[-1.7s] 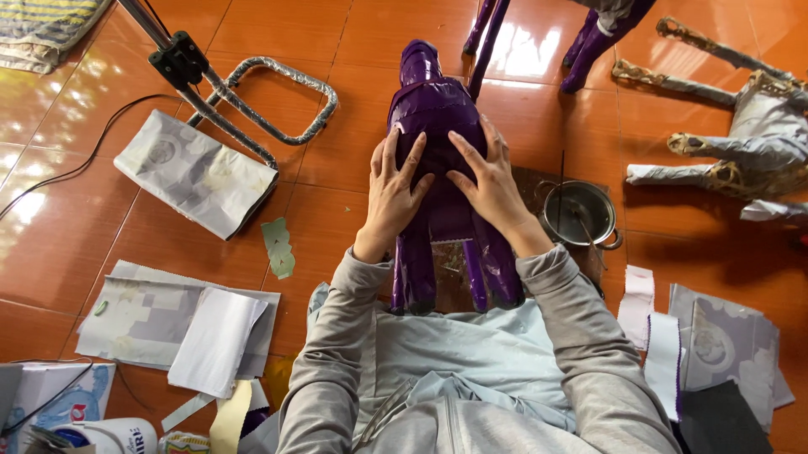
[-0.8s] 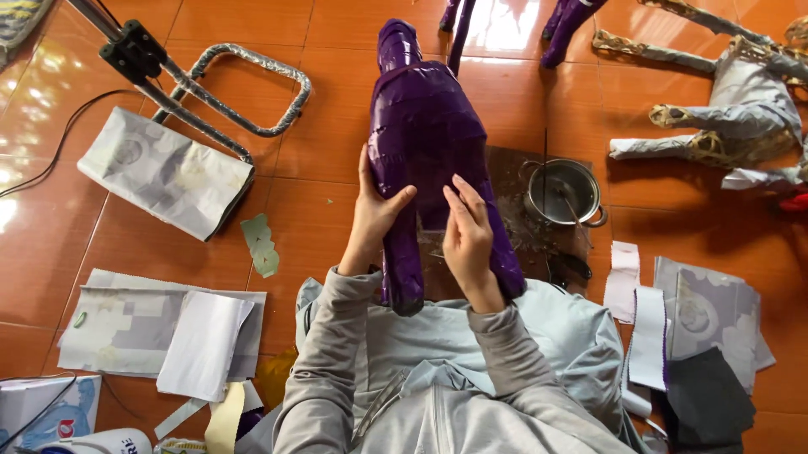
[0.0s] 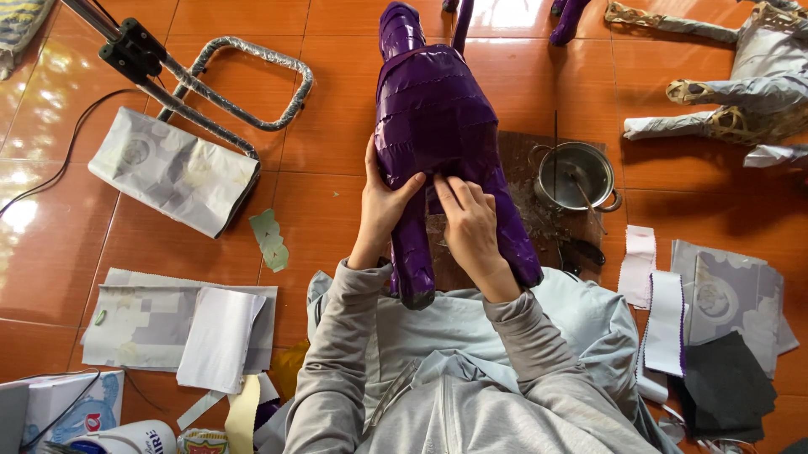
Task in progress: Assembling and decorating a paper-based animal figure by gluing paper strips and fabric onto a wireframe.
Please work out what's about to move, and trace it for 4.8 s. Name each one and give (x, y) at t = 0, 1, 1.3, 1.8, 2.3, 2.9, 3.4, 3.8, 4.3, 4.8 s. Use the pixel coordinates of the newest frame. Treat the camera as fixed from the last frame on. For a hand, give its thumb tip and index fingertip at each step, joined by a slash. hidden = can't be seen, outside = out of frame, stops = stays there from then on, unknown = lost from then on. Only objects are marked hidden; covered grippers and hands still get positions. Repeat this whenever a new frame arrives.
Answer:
purple paper animal figure: (436, 124) (427, 119) (416, 116) (403, 111) (395, 121) (395, 120) (393, 123) (406, 125) (416, 124) (420, 124)
left hand: (423, 177)/(371, 135) (416, 180)/(367, 139) (405, 180)/(357, 142) (395, 181)/(345, 143) (395, 177)/(393, 167) (401, 176)/(383, 173) (393, 180)/(369, 138) (402, 188)/(338, 147) (410, 188)/(359, 145) (413, 186)/(360, 144)
right hand: (453, 207)/(438, 179) (423, 170)/(422, 175) (416, 186)/(411, 180) (492, 145)/(490, 138) (430, 165)/(430, 122) (420, 168)/(424, 129) (433, 169)/(434, 130) (458, 250)/(448, 255) (433, 210)/(422, 192) (421, 188)/(418, 173)

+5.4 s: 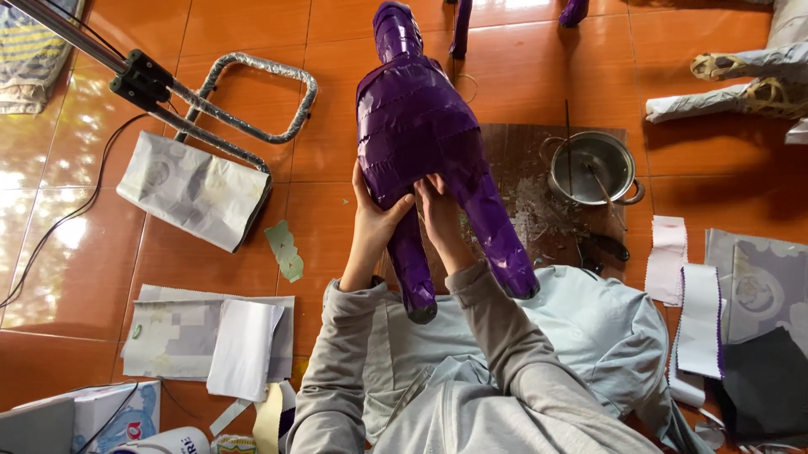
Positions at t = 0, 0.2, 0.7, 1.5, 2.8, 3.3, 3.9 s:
purple paper animal figure: (418, 129) (419, 127) (418, 129) (411, 133) (398, 138) (396, 127) (399, 107)
left hand: (412, 196)/(359, 158) (413, 197)/(360, 158) (412, 198)/(361, 159) (404, 199)/(353, 158) (397, 184)/(340, 157) (381, 236)/(381, 213) (386, 229)/(398, 216)
right hand: (417, 184)/(419, 175) (421, 183)/(419, 191) (421, 179)/(425, 188) (469, 180)/(458, 173) (427, 175)/(455, 108) (441, 196)/(442, 184) (414, 161)/(414, 160)

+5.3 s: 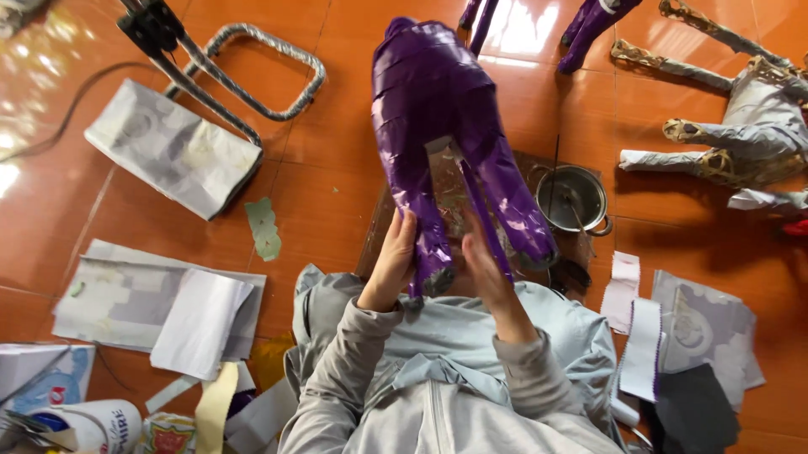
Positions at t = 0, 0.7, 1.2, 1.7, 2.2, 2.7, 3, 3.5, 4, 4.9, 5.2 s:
purple paper animal figure: (433, 98) (455, 121) (480, 100) (469, 167) (470, 169) (463, 166) (474, 148) (473, 129) outside outside (576, 8)
left hand: (409, 212)/(422, 197) (432, 262)/(420, 248) (351, 218)/(333, 206) (370, 245)/(357, 232) (374, 246)/(361, 236) (371, 259)/(351, 244) (366, 254)/(362, 254) (400, 260)/(398, 259) (416, 229)/(409, 233) (412, 236)/(406, 243) (410, 237)/(404, 244)
right hand: (468, 231)/(458, 214) (442, 282)/(457, 231) (475, 285)/(485, 243) (474, 246)/(479, 243) (473, 253)/(476, 246) (479, 283)/(497, 259) (428, 254)/(431, 243) (366, 166)/(374, 164) outside outside (462, 119)/(480, 108)

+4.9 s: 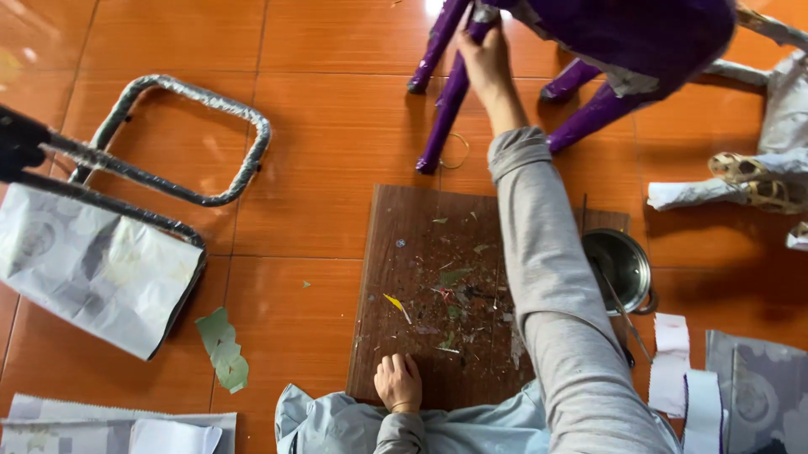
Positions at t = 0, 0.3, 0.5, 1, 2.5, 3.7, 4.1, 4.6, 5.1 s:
purple paper animal figure: (606, 35) (598, 73) stops
left hand: (408, 353)/(402, 363) (407, 356)/(400, 366) (408, 357)/(400, 364) (383, 363)/(365, 350) outside outside outside outside outside
right hand: (458, 28)/(469, 17) (450, 215)/(468, 188) (471, 405)/(466, 392) outside outside outside outside outside outside

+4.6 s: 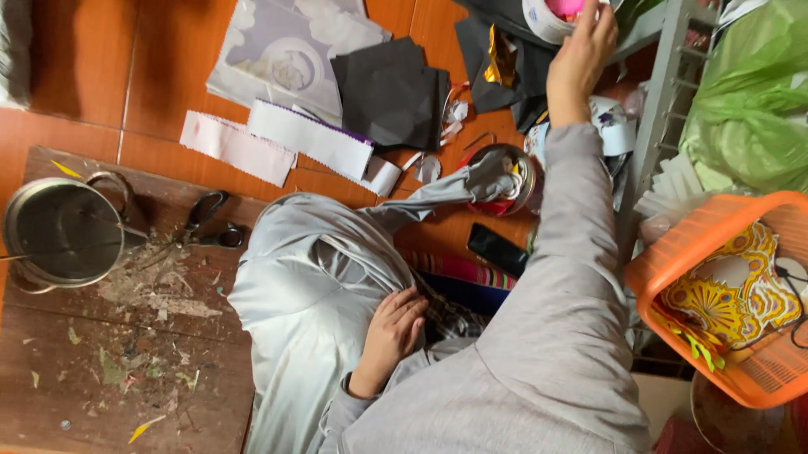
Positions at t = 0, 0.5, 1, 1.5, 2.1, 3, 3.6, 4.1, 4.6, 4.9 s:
bamboo animal frame covered in grey paper: (4, 67) (4, 67) (4, 67) (4, 67) (4, 67) (4, 67) (4, 67) (4, 67) outside outside
white tub with pink contents: (564, 13) hidden hidden hidden hidden (512, 32) stops
folded white paper strip: hidden (582, 114) (591, 117) (587, 115) (575, 124) (358, 158) (380, 165) (362, 156) stops
left hand: (421, 318)/(425, 303) (417, 318)/(423, 302) (418, 318)/(422, 302) (417, 318)/(421, 302) (419, 317)/(423, 301) (354, 310)/(346, 287) (233, 362)/(234, 362) (217, 356)/(222, 366) (212, 357)/(217, 365) (209, 354)/(213, 362)
right hand: (577, 37)/outside (566, 134)/(596, 117) (600, 129)/(636, 100) (573, 139)/(571, 135) (582, 129)/(588, 133) (372, 117)/(360, 118) (391, 150)/(400, 164) outside outside outside

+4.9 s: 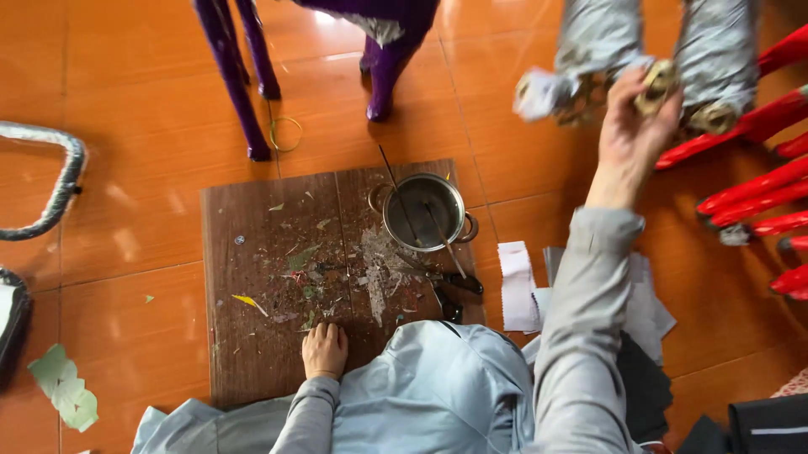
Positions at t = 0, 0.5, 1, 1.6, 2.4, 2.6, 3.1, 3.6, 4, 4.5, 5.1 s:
bamboo animal frame covered in grey paper: (603, 44) (709, 168) (417, 271) (327, 235) (358, 204) (289, 187) (249, 261) stops
stack of black paper sheets: (644, 391) (644, 391) (644, 391) (644, 391) (644, 391) (644, 391) (644, 391) (644, 391) (704, 399) (697, 391) (699, 395)
left hand: (343, 328)/(335, 334) (313, 356)/(313, 342) outside (206, 392)/(176, 384) (157, 419)/(115, 417) outside (226, 453)/(218, 441) outside outside outside outside
right hand: (683, 82)/(663, 68) (780, 405)/(707, 332) outside/(461, 448) (363, 340)/(366, 330) (348, 357)/(350, 330) (342, 404)/(343, 375) (360, 389)/(353, 369) (648, 393)/(652, 387) (653, 377)/(660, 384) (651, 364)/(659, 376) (681, 410)/(683, 418)

